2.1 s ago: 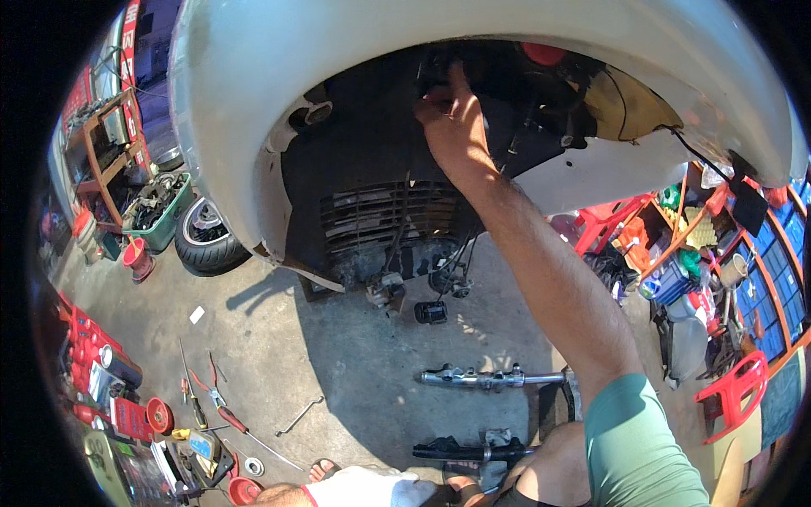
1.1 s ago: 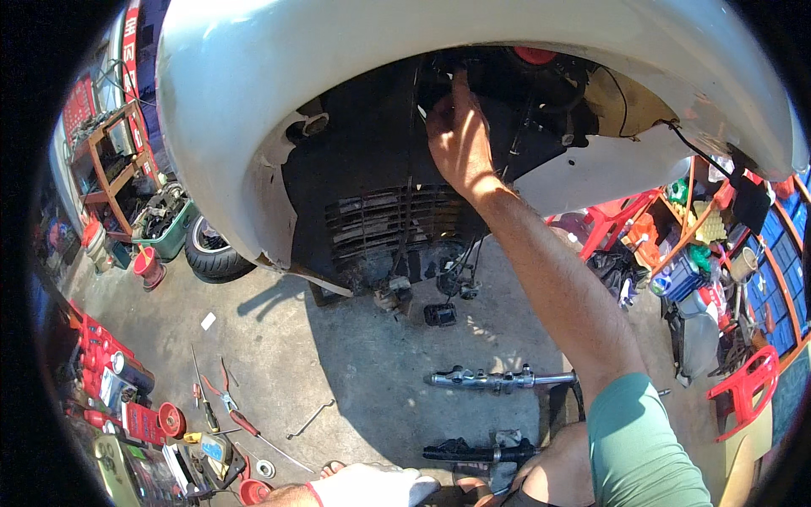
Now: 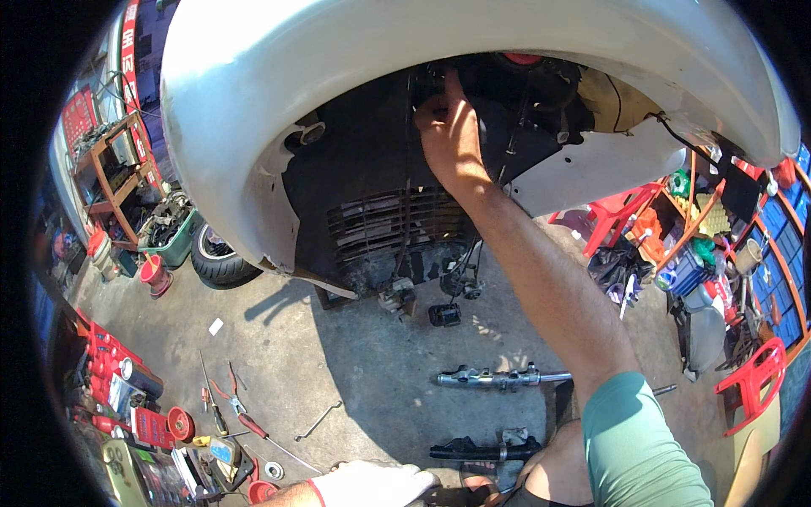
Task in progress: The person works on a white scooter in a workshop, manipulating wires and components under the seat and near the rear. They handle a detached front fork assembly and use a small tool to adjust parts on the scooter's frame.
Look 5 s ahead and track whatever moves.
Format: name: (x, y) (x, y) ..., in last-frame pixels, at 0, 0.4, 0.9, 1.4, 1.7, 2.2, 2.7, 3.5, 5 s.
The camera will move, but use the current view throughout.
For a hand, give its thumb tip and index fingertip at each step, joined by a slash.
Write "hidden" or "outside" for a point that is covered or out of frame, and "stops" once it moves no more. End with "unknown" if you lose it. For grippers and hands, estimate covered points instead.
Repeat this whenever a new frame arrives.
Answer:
left hand: (422, 505)/(426, 480) outside/(424, 479) (422, 505)/(421, 483) (420, 505)/(425, 482) (421, 505)/(425, 486) outside/(428, 484) (388, 481)/(394, 465) (368, 451)/(362, 439) (365, 463)/(367, 452)
right hand: (423, 114)/(447, 72) (403, 92)/(421, 61) (440, 121)/(456, 83) (436, 130)/(455, 77) (419, 121)/(447, 72) (518, 240)/(524, 191) (647, 413)/(651, 393) outside/(627, 498) (640, 472)/(640, 464)

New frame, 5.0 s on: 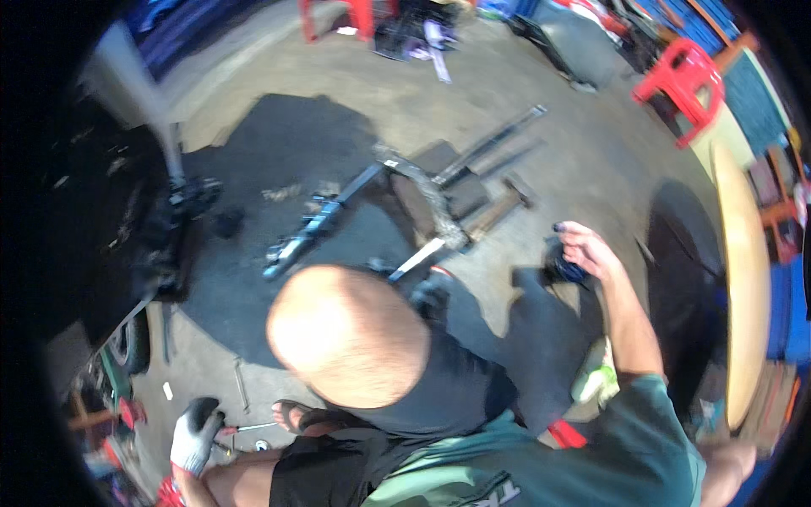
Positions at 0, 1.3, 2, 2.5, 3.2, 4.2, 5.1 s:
left hand: (216, 418)/(217, 405) (217, 457)/(210, 444) (232, 444)/(234, 433) (223, 453)/(220, 444) stops

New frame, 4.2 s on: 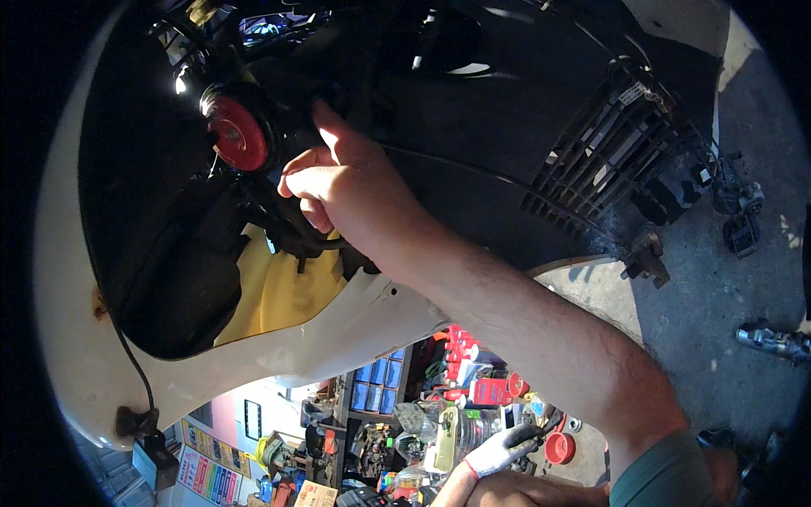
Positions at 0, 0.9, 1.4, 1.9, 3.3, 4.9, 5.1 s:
right hand: (291, 186)/(320, 114) (320, 163)/(342, 113) (301, 168)/(334, 111) (307, 179)/(329, 110) (374, 184)/(355, 122) (338, 172)/(332, 119) (355, 180)/(337, 125)

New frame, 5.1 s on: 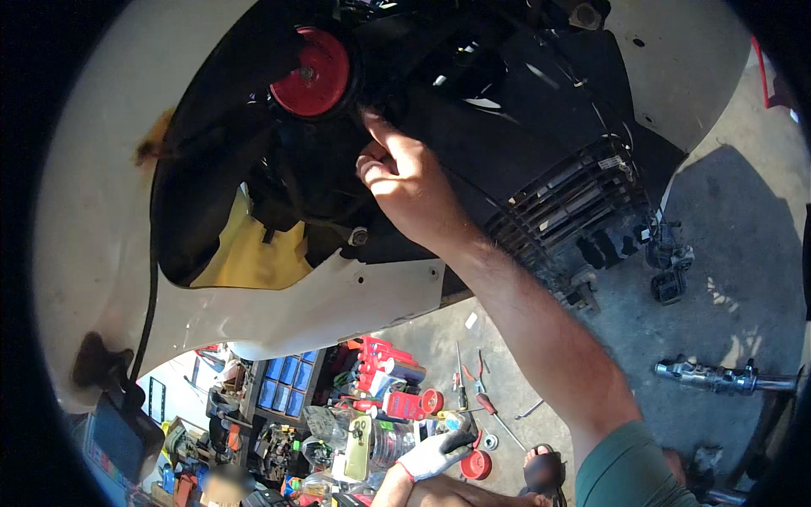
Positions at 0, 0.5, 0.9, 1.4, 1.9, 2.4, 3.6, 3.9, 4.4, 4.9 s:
right hand: (368, 166)/(365, 110) (405, 162)/(397, 105) (404, 163)/(398, 102) (375, 168)/(377, 118) (407, 155)/(397, 112) (409, 145)/(392, 94) (402, 85)/(379, 98) (403, 81)/(384, 92) (411, 80)/(388, 91) (415, 115)/(406, 121)

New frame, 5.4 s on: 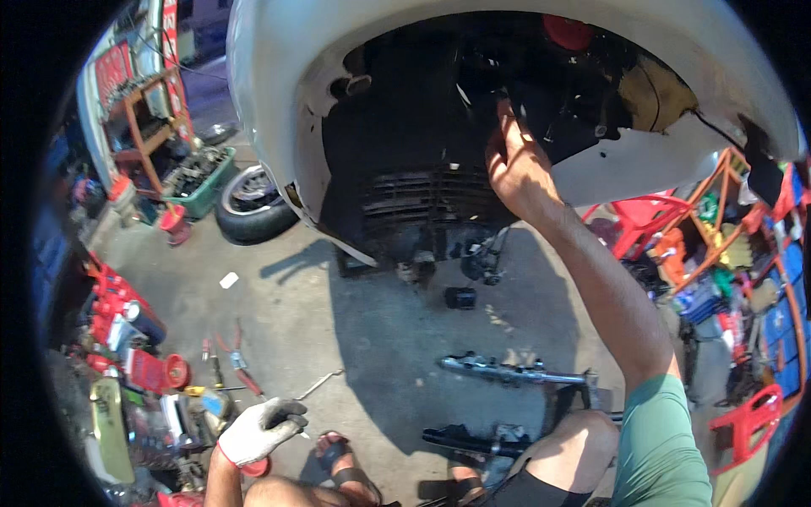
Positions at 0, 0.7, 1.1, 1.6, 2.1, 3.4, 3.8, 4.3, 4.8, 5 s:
left hand: (300, 428)/(302, 413) (377, 430)/(383, 422) (378, 434)/(388, 421) (379, 436)/(387, 422) (380, 436)/(381, 431) (376, 436)/(380, 432) (373, 435)/(378, 433) (372, 435)/(380, 429) (359, 443)/(348, 434) (354, 439)/(353, 430)
right hand: (492, 155)/(506, 101) (580, 119)/(559, 61) (586, 107)/(559, 52) (586, 110)/(561, 55) (584, 118)/(559, 64) (575, 118)/(555, 63) (556, 126)/(542, 70) (568, 305)/(565, 262) (506, 381)/(495, 345) (507, 370)/(493, 335)

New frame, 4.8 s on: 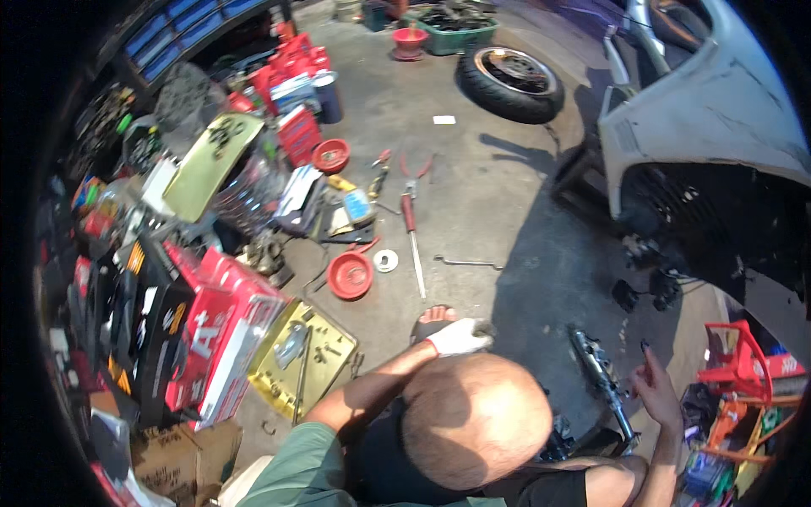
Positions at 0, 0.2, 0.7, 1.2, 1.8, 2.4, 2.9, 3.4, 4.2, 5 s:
small clear plastic parts box: (359, 208) (359, 208) (359, 208) (372, 213) (376, 220) (479, 285) (474, 293) stops
plastic box lid with blue and yellow label: (357, 204) (357, 204) (357, 204) (370, 209) (376, 215) (474, 278) (436, 270) (400, 263) (370, 218) (374, 217)
left hand: (480, 339)/(473, 324) (491, 334)/(490, 325) (456, 304)/(457, 294) (386, 225)/(369, 185) (380, 224)/(370, 191) (474, 288)/(480, 259) (468, 280)/(456, 256) (388, 252)/(392, 248) (352, 218)/(341, 206) (475, 296)/(472, 288)

